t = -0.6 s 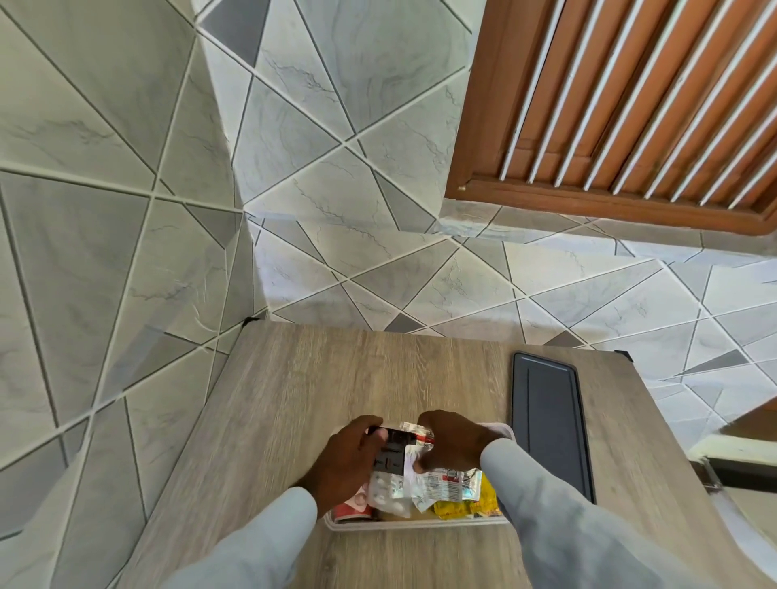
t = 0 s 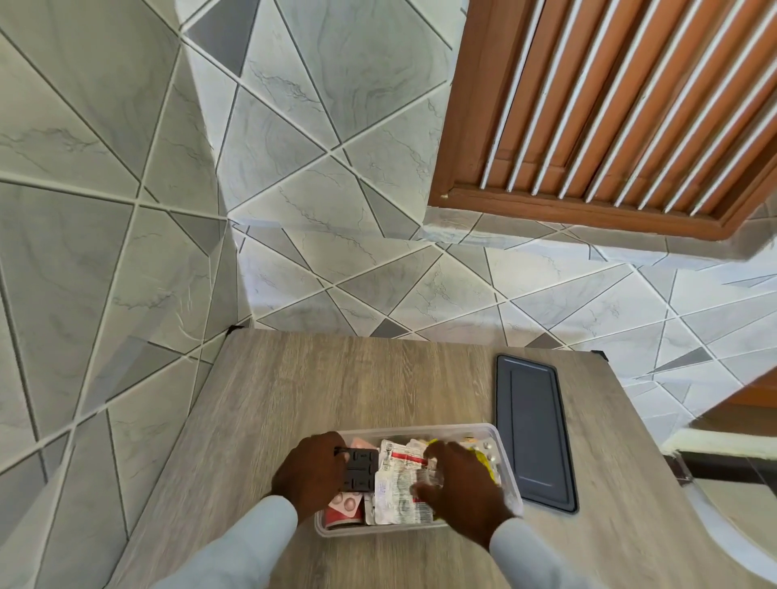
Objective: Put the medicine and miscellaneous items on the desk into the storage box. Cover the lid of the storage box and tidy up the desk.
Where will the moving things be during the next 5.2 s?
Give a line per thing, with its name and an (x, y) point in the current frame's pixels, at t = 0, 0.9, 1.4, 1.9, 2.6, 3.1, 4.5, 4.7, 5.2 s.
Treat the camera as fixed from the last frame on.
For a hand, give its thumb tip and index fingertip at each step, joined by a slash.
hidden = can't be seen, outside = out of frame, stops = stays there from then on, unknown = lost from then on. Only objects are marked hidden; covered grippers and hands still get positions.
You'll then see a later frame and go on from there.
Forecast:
dark gray plastic lid: (534, 431) (534, 431) (534, 431) (534, 431) (538, 409) (424, 441) (417, 476) (419, 480) (414, 486)
black blister pack: (357, 470) hidden hidden hidden (350, 494) (350, 494) hidden hidden hidden
silver blister packs with red stripe: (404, 482) (417, 471) (411, 471) (411, 471) (411, 471) (411, 471) hidden hidden hidden
left hand: (343, 445)/(347, 451) (407, 497)/(414, 442) (413, 488)/(417, 447) (400, 458)/(395, 433) (384, 434)/(375, 413) (328, 408)/(321, 409) (329, 469)/(320, 447) (327, 457)/(320, 451) (322, 457)/(318, 438)
right hand: (412, 483)/(422, 454) (443, 487)/(455, 442) (454, 488)/(462, 436) (517, 450)/(515, 447) (539, 457)/(566, 463) (500, 487)/(493, 472) (507, 451)/(503, 456) (513, 458)/(502, 471) (508, 462)/(504, 467)

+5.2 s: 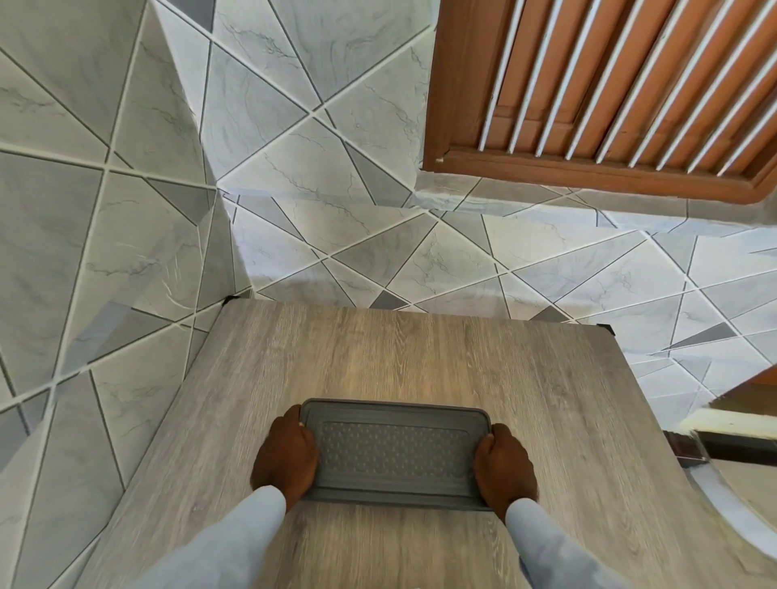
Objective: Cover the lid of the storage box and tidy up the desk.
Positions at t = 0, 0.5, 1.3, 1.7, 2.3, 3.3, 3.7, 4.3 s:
dark gray plastic lid: (395, 453) (394, 449) (392, 451) (390, 452) (390, 452) (391, 452) (389, 452) (383, 417)
left hand: (300, 422)/(300, 404) (303, 406)/(303, 390) (306, 397)/(308, 404) (358, 425)/(359, 398) (390, 447)/(380, 409) (357, 446)/(343, 401) (343, 504)/(331, 448) (342, 456)/(338, 407)
right hand: (489, 433)/(486, 438) (486, 415)/(482, 411) (480, 408)/(478, 419) (434, 425)/(446, 411) (405, 455)/(425, 418) (418, 451)/(442, 412) (428, 503)/(452, 450) (422, 457)/(440, 408)

